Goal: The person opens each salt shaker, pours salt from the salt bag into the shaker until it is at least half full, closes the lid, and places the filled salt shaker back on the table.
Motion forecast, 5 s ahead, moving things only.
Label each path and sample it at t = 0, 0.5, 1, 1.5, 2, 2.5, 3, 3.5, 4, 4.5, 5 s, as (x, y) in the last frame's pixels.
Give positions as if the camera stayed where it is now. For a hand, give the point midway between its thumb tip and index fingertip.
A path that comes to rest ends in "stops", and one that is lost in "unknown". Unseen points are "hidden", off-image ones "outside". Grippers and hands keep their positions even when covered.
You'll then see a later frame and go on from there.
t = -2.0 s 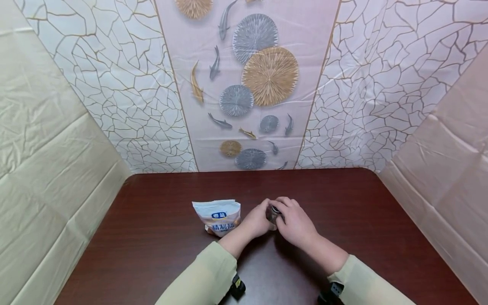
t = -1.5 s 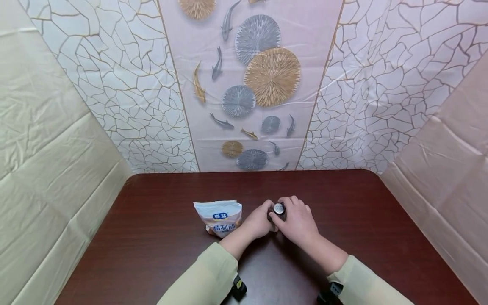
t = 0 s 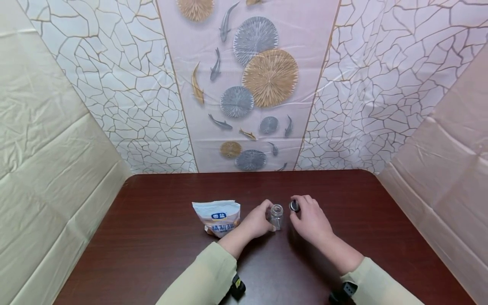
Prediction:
round silver salt shaker lid: (294, 205) (294, 218) stops
left hand: (279, 218) (280, 218) (280, 218) (280, 218) (279, 216) (272, 223) (263, 240) (238, 242) (216, 235) (210, 225) (217, 222)
right hand: (296, 204) (295, 217) (295, 221) (295, 221) (296, 220) (300, 217) (301, 224) (280, 227) (259, 218) (237, 201) (222, 199)

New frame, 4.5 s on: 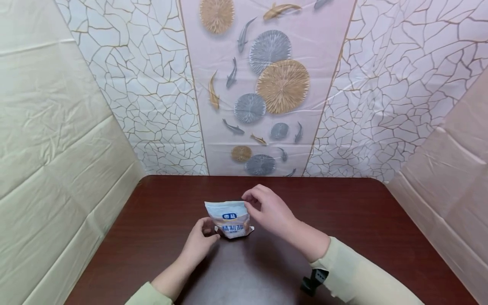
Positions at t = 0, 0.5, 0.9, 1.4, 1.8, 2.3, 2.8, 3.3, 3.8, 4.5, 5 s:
white salt bag with blue lettering: (230, 219) (230, 219) (229, 219) (228, 219) (229, 220) (233, 218) (237, 212) (242, 211) (246, 210) (254, 205) (256, 203)
left hand: (221, 225) (227, 223) (230, 224) (231, 223) (231, 224) (234, 221) (229, 215) (238, 221) (248, 222) (248, 218) (246, 214)
right hand: (249, 202) (234, 199) (229, 203) (228, 204) (230, 205) (234, 202) (240, 197) (245, 196) (250, 194) (260, 187) (266, 186)

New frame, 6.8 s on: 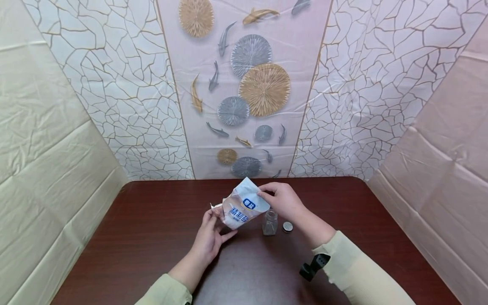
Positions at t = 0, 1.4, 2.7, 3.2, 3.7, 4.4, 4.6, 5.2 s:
left hand: (224, 210) (224, 207) (226, 203) (227, 203) (227, 202) stops
right hand: (262, 192) (270, 194) (274, 194) stops

